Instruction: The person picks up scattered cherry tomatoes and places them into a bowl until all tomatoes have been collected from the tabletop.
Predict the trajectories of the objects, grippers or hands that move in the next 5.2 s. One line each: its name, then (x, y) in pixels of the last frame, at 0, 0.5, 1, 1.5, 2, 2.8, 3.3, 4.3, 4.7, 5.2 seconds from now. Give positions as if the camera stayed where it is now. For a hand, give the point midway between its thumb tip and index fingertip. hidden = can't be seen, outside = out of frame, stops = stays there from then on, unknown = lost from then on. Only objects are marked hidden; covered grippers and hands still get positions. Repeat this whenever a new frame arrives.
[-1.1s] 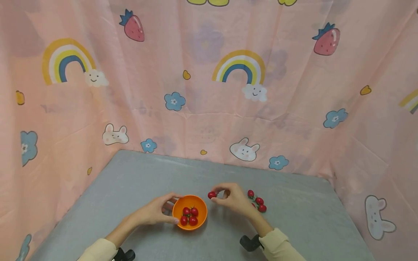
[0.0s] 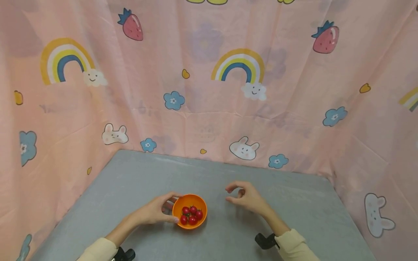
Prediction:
red cherry tomato: (262, 206) (262, 206) (262, 206) (262, 206) (262, 207) (265, 205) (263, 198) (239, 190) (229, 190) (218, 191)
right hand: (231, 194) (255, 196) (268, 201) (266, 206) (266, 207) (269, 205) (266, 198) (244, 191) (233, 191) (222, 192)

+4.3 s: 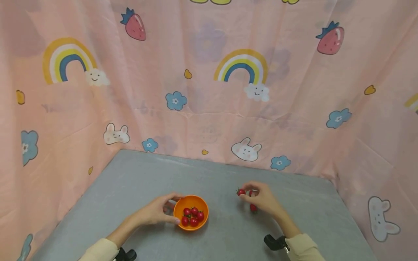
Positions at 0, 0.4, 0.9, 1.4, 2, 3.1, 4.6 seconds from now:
red cherry tomato: (241, 192) (231, 192) (219, 192) (208, 196) (199, 207) stops
right hand: (246, 193) (235, 192) (223, 193) (212, 197) (210, 199) (257, 195) (264, 200)

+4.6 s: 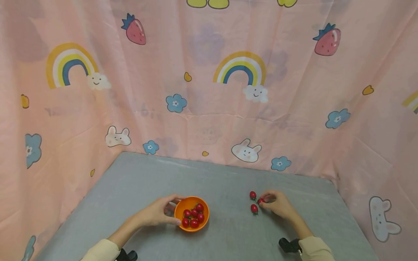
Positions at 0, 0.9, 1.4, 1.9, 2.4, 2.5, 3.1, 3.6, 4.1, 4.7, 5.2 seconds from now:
red cherry tomato: (262, 201) (266, 198) (255, 193) (239, 191) (225, 191) (223, 192) (210, 195) (199, 199) (183, 207) stops
right hand: (265, 201) (268, 197) (257, 193) (243, 192) (229, 191) (227, 192) (215, 195) (203, 199) (203, 199) (222, 196) (242, 196)

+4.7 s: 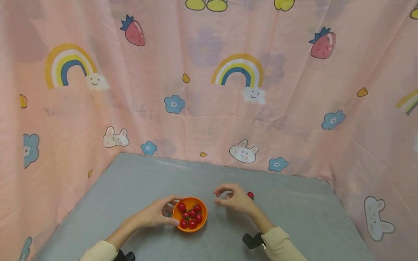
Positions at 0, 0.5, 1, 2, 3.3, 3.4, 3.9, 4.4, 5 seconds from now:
red cherry tomato: (252, 209) (252, 209) (252, 209) (252, 209) (251, 200) (249, 198) (237, 195) (224, 195) (212, 195)
right hand: (220, 197) (240, 196) (256, 198) (255, 208) (255, 199) (253, 198) (241, 195) (228, 195) (216, 195)

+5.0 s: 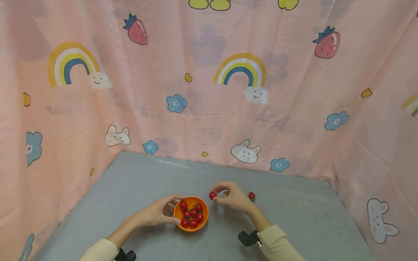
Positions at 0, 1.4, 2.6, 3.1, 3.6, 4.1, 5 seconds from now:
red cherry tomato: (213, 195) (189, 207) stops
right hand: (217, 195) (213, 197) (257, 193) (259, 194) (255, 195) stops

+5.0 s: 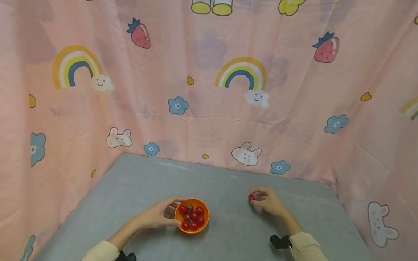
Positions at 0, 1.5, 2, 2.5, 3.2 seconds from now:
red cherry tomato: (251, 198) (228, 200) (219, 199) (205, 201) (195, 206)
right hand: (255, 197) (233, 201) (222, 200) (210, 201) (206, 201)

